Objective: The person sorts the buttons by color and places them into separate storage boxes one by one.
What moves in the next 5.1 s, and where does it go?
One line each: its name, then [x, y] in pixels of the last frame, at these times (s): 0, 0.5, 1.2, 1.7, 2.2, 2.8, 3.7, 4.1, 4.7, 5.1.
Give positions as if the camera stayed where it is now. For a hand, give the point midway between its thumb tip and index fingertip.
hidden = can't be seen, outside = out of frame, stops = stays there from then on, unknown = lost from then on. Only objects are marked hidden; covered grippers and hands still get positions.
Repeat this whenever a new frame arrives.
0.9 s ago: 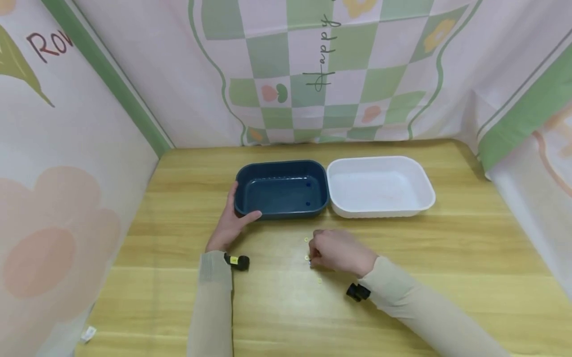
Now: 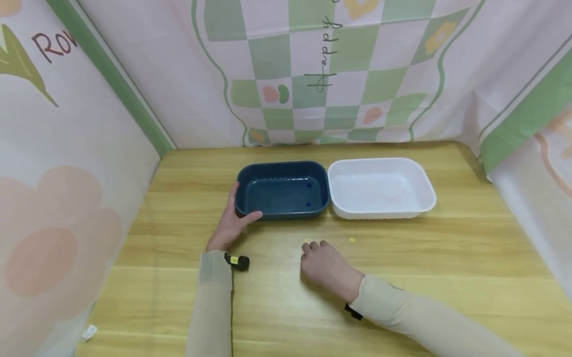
blue button: hidden hidden [305, 214] [314, 196] hidden hidden hidden hidden hidden hidden
yellow button: [307, 240] [307, 240] [307, 240] [307, 240] [307, 240] hidden hidden hidden [313, 234] [343, 190]
right hand: [325, 263] [327, 260] [318, 215] [327, 196] [330, 193] [320, 243] [324, 243] [324, 245] [325, 235] [355, 194]

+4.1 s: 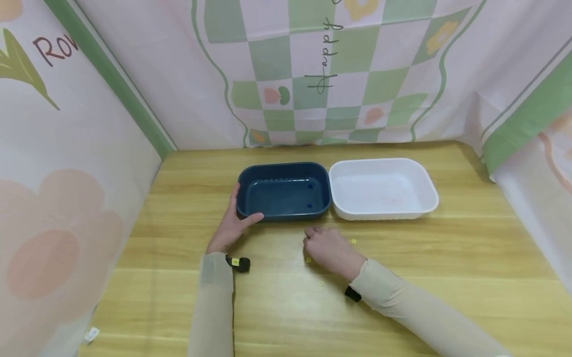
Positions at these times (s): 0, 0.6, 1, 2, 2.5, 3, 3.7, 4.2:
yellow button: hidden [314, 235] [344, 191] [373, 185] [370, 196] [367, 207] stops
yellow button: [354, 241] [354, 241] [354, 241] [354, 241] [354, 241] hidden hidden [342, 246]
right hand: [325, 246] [327, 237] [356, 195] [386, 186] [372, 216] [369, 245] [370, 242] [359, 244]

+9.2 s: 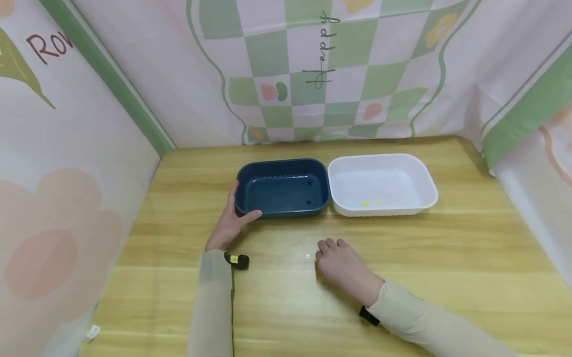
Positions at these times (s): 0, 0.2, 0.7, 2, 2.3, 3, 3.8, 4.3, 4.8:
yellow button: [321, 280] [321, 280] [321, 280] [321, 280] [321, 280] [322, 261] [324, 239] [356, 200] hidden
right hand: [339, 260] [340, 260] [339, 260] [395, 184] [359, 215] [335, 274] [338, 242] [369, 201] [367, 200]

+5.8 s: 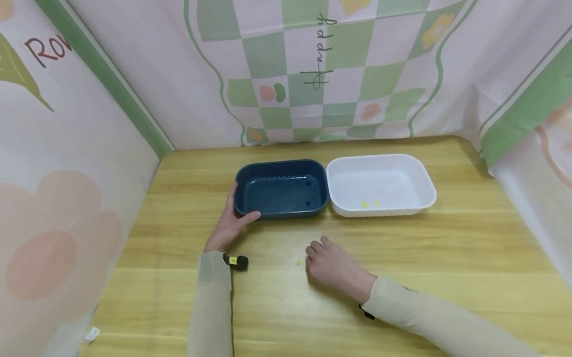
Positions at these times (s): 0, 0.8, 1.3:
right hand: [326, 260] [316, 259] [315, 263]

